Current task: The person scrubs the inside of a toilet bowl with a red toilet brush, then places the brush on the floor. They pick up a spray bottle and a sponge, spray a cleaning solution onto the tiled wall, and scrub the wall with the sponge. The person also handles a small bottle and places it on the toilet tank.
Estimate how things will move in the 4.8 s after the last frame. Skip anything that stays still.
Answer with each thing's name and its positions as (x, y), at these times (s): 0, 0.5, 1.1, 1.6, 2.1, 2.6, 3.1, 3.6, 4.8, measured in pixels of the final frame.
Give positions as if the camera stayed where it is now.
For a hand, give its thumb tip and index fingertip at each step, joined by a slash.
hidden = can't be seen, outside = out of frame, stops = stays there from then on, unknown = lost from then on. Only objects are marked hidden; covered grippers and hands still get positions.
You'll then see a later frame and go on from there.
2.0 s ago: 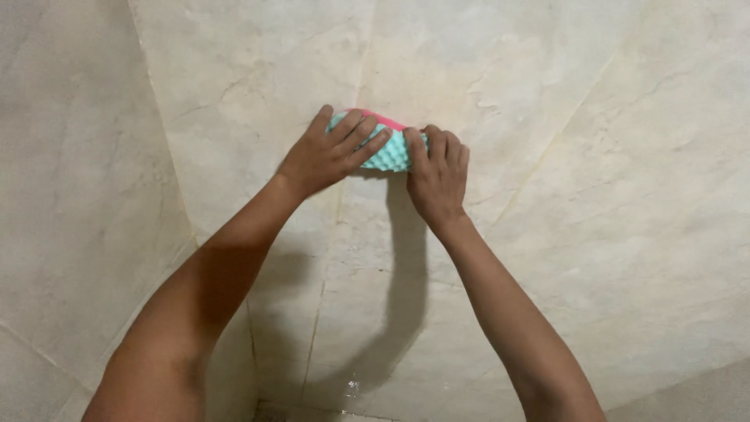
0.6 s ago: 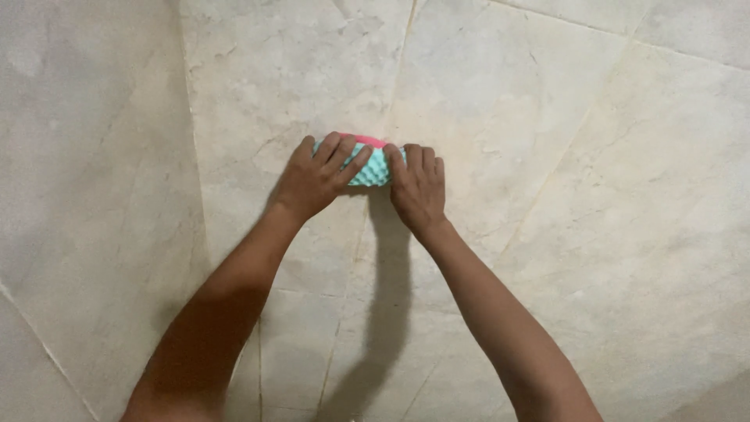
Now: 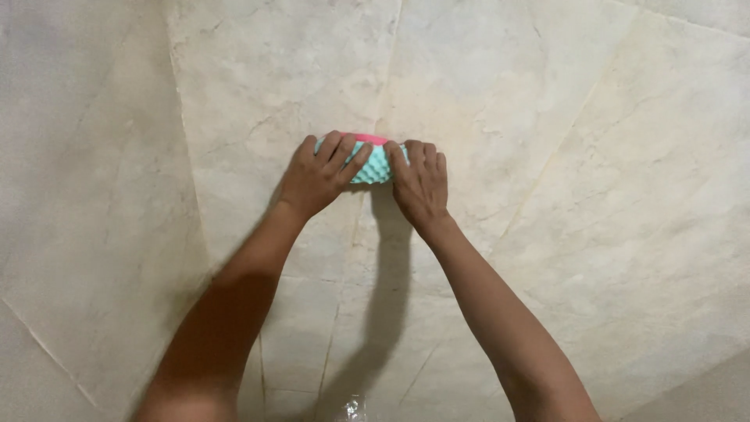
teal and pink sponge: (363, 159) (384, 157) (416, 172) (439, 206) (452, 214) (469, 212) (515, 212) (543, 211) (614, 221)
left hand: (347, 160)/(365, 141) (367, 162)/(386, 141) (399, 175)/(419, 157) (421, 210)/(441, 193) (432, 222)/(455, 200) (473, 236)/(481, 199) (510, 226)/(524, 197) (530, 225)/(542, 192) (596, 243)/(616, 216)
right hand: (403, 162)/(393, 143) (422, 162)/(412, 142) (452, 175)/(444, 161) (477, 211)/(465, 194) (485, 221)/(478, 203) (486, 232)/(495, 204) (532, 220)/(539, 200) (524, 248)/(555, 215) (593, 255)/(625, 221)

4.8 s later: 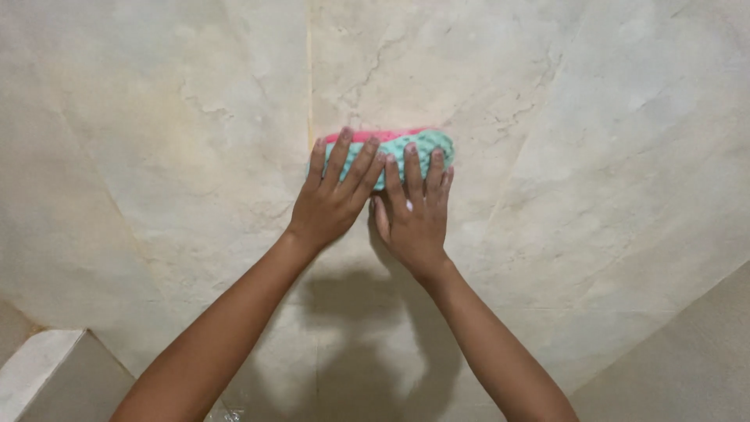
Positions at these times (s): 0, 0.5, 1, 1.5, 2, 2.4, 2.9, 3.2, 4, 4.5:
teal and pink sponge: (386, 158) (417, 155) (443, 160) (448, 180) (368, 201) (322, 201) (372, 191) (411, 197) (350, 202) (441, 206)
left hand: (370, 187)/(380, 153) (404, 189)/(416, 146) (426, 180)/(443, 146) (424, 201)/(444, 168) (355, 225)/(365, 195) (306, 226)/(318, 194) (350, 212)/(368, 180) (388, 215)/(412, 191) (335, 227)/(348, 197) (417, 227)/(446, 200)
right hand: (378, 199)/(391, 158) (405, 194)/(425, 150) (419, 190)/(451, 149) (430, 213)/(456, 174) (363, 237)/(379, 196) (306, 235)/(331, 197) (359, 227)/(381, 187) (396, 232)/(422, 196) (349, 238)/(359, 200) (429, 237)/(457, 203)

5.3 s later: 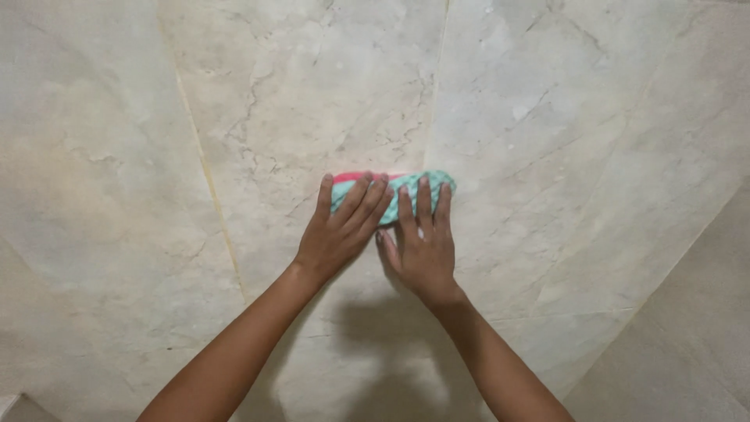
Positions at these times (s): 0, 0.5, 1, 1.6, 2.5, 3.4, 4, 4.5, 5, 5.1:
teal and pink sponge: (391, 197) (403, 184) (407, 171) (415, 153) (369, 171) (325, 180) (278, 192) (253, 186) (215, 181) (209, 182)
left hand: (375, 224)/(388, 190) (393, 210)/(403, 176) (401, 198)/(406, 161) (411, 184)/(413, 139) (356, 184)/(371, 157) (311, 190)/(326, 166) (264, 199)/(275, 180) (240, 193)/(250, 173) (207, 189)/(215, 168) (208, 194)/(211, 171)
right hand: (381, 235)/(403, 190) (398, 227)/(420, 182) (402, 218)/(427, 171) (422, 178)/(423, 132) (393, 175)/(387, 155) (356, 184)/(343, 163) (301, 194)/(296, 176) (286, 182)/(269, 167) (254, 180)/(232, 164) (241, 177)/(224, 165)

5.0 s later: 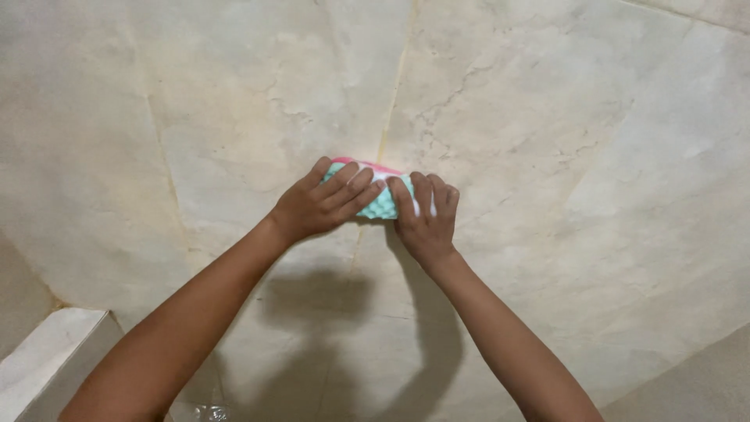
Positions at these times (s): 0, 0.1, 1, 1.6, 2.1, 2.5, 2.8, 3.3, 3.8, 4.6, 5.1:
teal and pink sponge: (371, 189) (362, 188) (315, 169) (279, 175) (261, 167) (252, 175) (215, 182) (201, 164) (250, 173) (315, 207) (371, 226)
left hand: (358, 194)/(379, 177) (354, 199)/(370, 178) (303, 177)/(322, 161) (272, 184)/(288, 166) (252, 174)/(272, 157) (235, 185)/(251, 166) (203, 185)/(212, 170) (186, 171)/(196, 149) (232, 171)/(243, 153) (302, 219)/(312, 199) (360, 236)/(374, 218)
right hand: (405, 194)/(395, 176) (393, 189)/(386, 175) (347, 169)/(335, 156) (305, 181)/(297, 160) (298, 172)/(284, 148) (280, 184)/(265, 162) (250, 188)/(232, 164) (236, 165)/(216, 143) (282, 170)/(271, 153) (341, 210)/(329, 194) (403, 229)/(391, 214)

